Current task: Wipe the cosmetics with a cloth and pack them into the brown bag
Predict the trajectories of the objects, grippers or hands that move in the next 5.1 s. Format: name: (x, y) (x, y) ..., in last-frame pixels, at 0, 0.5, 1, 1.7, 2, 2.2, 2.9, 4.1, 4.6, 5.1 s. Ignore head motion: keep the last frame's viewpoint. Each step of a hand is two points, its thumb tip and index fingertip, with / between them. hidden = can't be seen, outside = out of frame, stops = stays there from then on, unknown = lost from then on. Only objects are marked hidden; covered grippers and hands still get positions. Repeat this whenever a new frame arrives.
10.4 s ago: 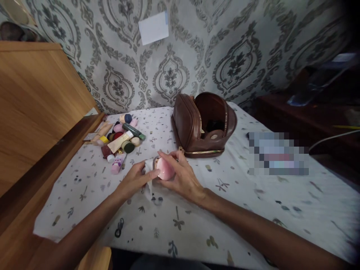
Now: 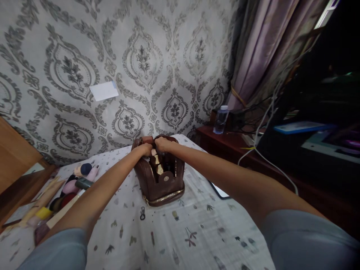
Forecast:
white wiping cloth: hidden hidden hidden hidden hidden hidden (152, 156) (150, 149) (151, 149) (110, 140)
brown leather cosmetic bag: (160, 173) (161, 173) (161, 173) (161, 172) (161, 173) (161, 172) (161, 173) (153, 172) stops

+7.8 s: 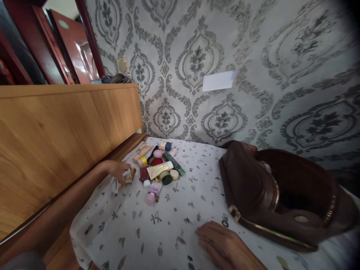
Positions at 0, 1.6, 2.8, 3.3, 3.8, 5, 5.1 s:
white wiping cloth: (116, 184) (167, 205) stops
gold glitter makeup palette: (129, 175) hidden hidden hidden (195, 204) stops
left hand: (126, 187)/(132, 175) (149, 140)/(148, 138) (139, 156)/(140, 159) (141, 155)/(144, 156) (145, 155)/(148, 151) (144, 153)/(144, 152) (143, 153)/(144, 152)

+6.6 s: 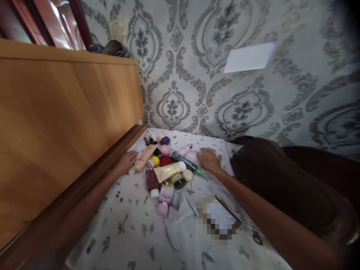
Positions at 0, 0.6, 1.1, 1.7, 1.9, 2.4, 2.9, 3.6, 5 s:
white wiping cloth: (183, 210) (183, 210) (183, 210) (183, 210) (183, 210) (183, 210) (183, 218) (197, 213) (213, 220)
gold glitter makeup palette: (220, 217) (220, 217) (220, 217) (220, 217) (214, 217) (218, 224) (223, 228) (233, 237) (235, 233)
thin beige makeup stick: (137, 160) (134, 170) (134, 170) (136, 169) (134, 167) (133, 168) (141, 180) stops
left hand: (134, 158)/(140, 155) (132, 196)/(137, 184) (140, 192)/(144, 184) (135, 180)/(133, 187) (134, 172)/(129, 180) (133, 174)/(130, 168) (192, 228)/(194, 218) (208, 211)/(202, 212) (223, 247)/(223, 237)
right hand: (197, 151)/(199, 150) (202, 167)/(203, 162) (202, 168)/(203, 162) (210, 182)/(203, 176) (218, 204)/(208, 192) (220, 238)/(215, 205) (221, 249)/(227, 200) (221, 253)/(242, 200) (228, 255)/(241, 197)

